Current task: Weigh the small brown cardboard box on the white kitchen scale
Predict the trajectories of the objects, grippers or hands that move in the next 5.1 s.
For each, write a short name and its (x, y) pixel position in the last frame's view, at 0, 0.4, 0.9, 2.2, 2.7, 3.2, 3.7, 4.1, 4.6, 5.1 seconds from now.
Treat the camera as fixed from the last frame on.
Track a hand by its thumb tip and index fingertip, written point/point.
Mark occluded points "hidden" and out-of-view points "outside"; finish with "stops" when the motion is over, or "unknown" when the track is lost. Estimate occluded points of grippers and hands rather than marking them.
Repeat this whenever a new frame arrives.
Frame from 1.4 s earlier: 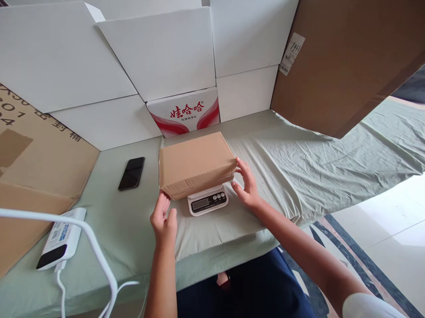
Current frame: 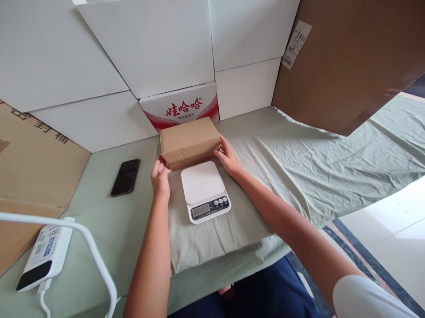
small brown cardboard box: (190, 142) (187, 137) (196, 167) (192, 153) (189, 144) (191, 145) (190, 144) (188, 141) (198, 167) (197, 166)
left hand: (169, 169)/(164, 155) (173, 171)/(165, 158) (177, 206)/(167, 191) (171, 186)/(165, 178) (175, 168)/(169, 161) (172, 168)/(166, 159) (173, 167)/(171, 161) (170, 169)/(168, 167) (176, 202)/(173, 196) (171, 202)/(159, 188)
right hand: (213, 151)/(217, 134) (217, 155)/(224, 130) (230, 181)/(234, 154) (226, 165)/(233, 135) (211, 153)/(216, 133) (213, 152)/(221, 131) (212, 152)/(219, 130) (217, 153)/(223, 129) (232, 181)/(236, 154) (235, 176)/(239, 150)

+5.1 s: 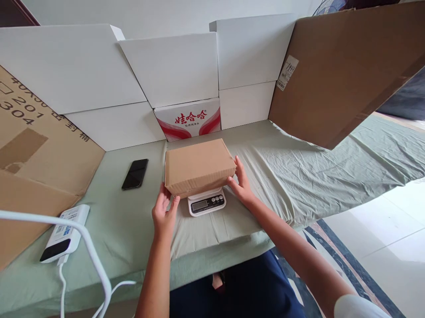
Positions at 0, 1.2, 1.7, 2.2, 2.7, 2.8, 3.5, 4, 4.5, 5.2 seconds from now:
small brown cardboard box: (199, 166) (194, 146) (194, 148) (195, 149) (194, 149) (194, 148) (194, 144) (199, 161) (200, 168) (200, 167)
left hand: (175, 195)/(165, 184) (174, 172)/(168, 166) (180, 165)/(174, 159) (172, 165)/(165, 159) (179, 165)/(175, 159) (179, 164)/(175, 159) (178, 162)/(169, 155) (176, 188)/(168, 175) (177, 192)/(167, 179) (161, 189)/(164, 183)
right hand: (230, 176)/(235, 155) (222, 158)/(227, 137) (213, 154)/(217, 140) (219, 150)/(224, 138) (214, 154)/(219, 140) (214, 154)/(219, 140) (215, 152)/(221, 136) (225, 171)/(230, 150) (226, 176)/(231, 155) (237, 171)/(232, 158)

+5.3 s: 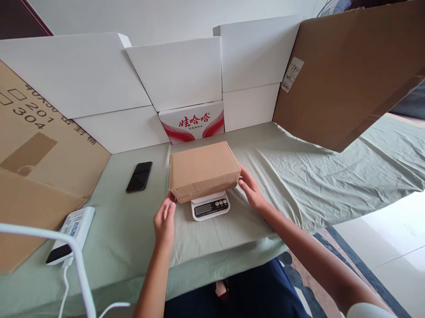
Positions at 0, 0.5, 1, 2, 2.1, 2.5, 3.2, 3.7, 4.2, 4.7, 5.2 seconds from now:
small brown cardboard box: (203, 170) (196, 144) (198, 151) (198, 151) (198, 151) (198, 151) (202, 170) (202, 169) (202, 169) (203, 168) (200, 145)
left hand: (172, 199)/(172, 192) (179, 167)/(174, 164) (179, 167)/(174, 165) (183, 167)/(180, 172) (183, 167)/(180, 171) (179, 179)/(178, 177) (181, 199)/(175, 191) (181, 198)/(175, 191) (175, 199)/(166, 190) (180, 197)/(175, 190) (186, 166)/(180, 162)
right hand: (239, 180)/(235, 163) (219, 156)/(223, 138) (219, 155)/(224, 141) (218, 158)/(222, 143) (217, 158)/(222, 142) (223, 166)/(230, 144) (230, 183)/(234, 162) (230, 182)/(235, 161) (243, 175)/(251, 157) (231, 180)/(235, 159) (220, 153)/(224, 138)

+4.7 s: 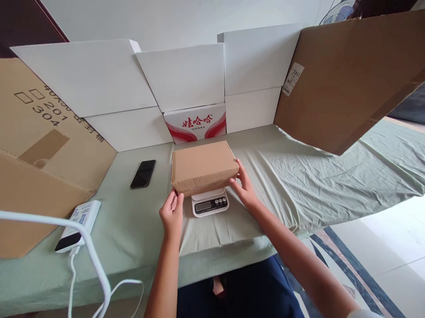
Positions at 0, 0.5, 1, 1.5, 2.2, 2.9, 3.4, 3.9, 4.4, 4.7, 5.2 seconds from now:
small brown cardboard box: (204, 167) (202, 145) (200, 151) (201, 150) (207, 166) (205, 169) (205, 169) (198, 150) (199, 151) (199, 151) (198, 148)
left hand: (182, 194)/(177, 188) (188, 165)/(182, 161) (177, 169)/(173, 162) (184, 170)/(185, 165) (182, 197)/(178, 187) (180, 199)/(175, 189) (180, 198)/(176, 188) (183, 168)/(179, 162) (167, 170)/(157, 162) (173, 169)/(167, 160) (182, 171)/(181, 160)
right hand: (231, 179)/(235, 159) (221, 153)/(226, 139) (224, 153)/(229, 143) (219, 157)/(223, 144) (232, 183)/(239, 162) (236, 181)/(241, 162) (235, 183)/(240, 163) (218, 156)/(222, 142) (231, 152)/(242, 139) (223, 156)/(227, 144) (217, 159)/(223, 142)

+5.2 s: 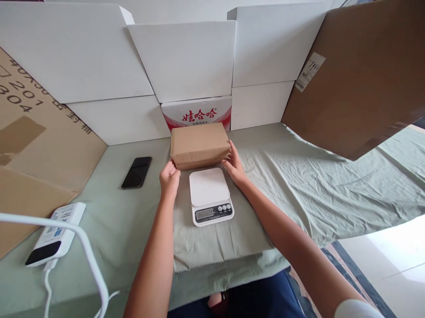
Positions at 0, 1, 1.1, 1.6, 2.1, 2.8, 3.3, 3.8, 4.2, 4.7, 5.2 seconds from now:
small brown cardboard box: (200, 146) (206, 171) (207, 171) (207, 171) (208, 172) (201, 138) (202, 149) stops
left hand: (181, 172)/(180, 158) (180, 210)/(176, 191) (180, 210)/(176, 191) (181, 208)/(172, 189) (180, 208)/(168, 187) (179, 179)/(172, 163) (184, 174)/(179, 161) (181, 173)/(174, 158) (173, 169)/(164, 157) (184, 170)/(181, 161) (183, 166)/(180, 161)
right hand: (221, 160)/(229, 140) (236, 189)/(243, 165) (236, 189)/(242, 165) (239, 187)/(244, 164) (243, 186)/(245, 163) (237, 160)/(241, 137) (227, 156)/(229, 140) (227, 154)/(232, 141) (234, 153)/(237, 140) (223, 158)/(229, 141) (222, 158)/(230, 140)

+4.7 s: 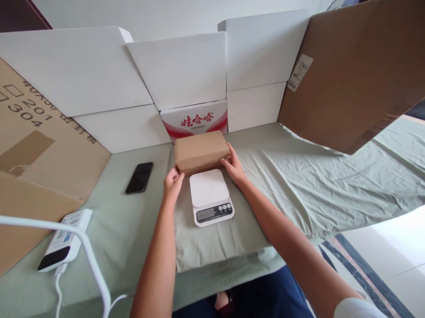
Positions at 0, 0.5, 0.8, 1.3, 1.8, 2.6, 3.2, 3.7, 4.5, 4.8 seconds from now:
small brown cardboard box: (202, 153) (201, 151) (199, 151) (203, 172) (204, 173) (204, 172) (198, 148) (201, 152) stops
left hand: (184, 173)/(181, 164) (183, 169)/(180, 164) (179, 173)/(176, 168) (179, 199)/(173, 192) (167, 199)/(162, 191) (179, 198)/(174, 193) (180, 170)/(175, 167) (184, 171)/(181, 168) stops
right hand: (221, 159)/(227, 143) (220, 159)/(227, 141) (224, 164)/(230, 143) (233, 186)/(236, 164) (242, 179)/(246, 159) (236, 182)/(237, 160) (221, 157)/(225, 139) (222, 158)/(224, 143) stops

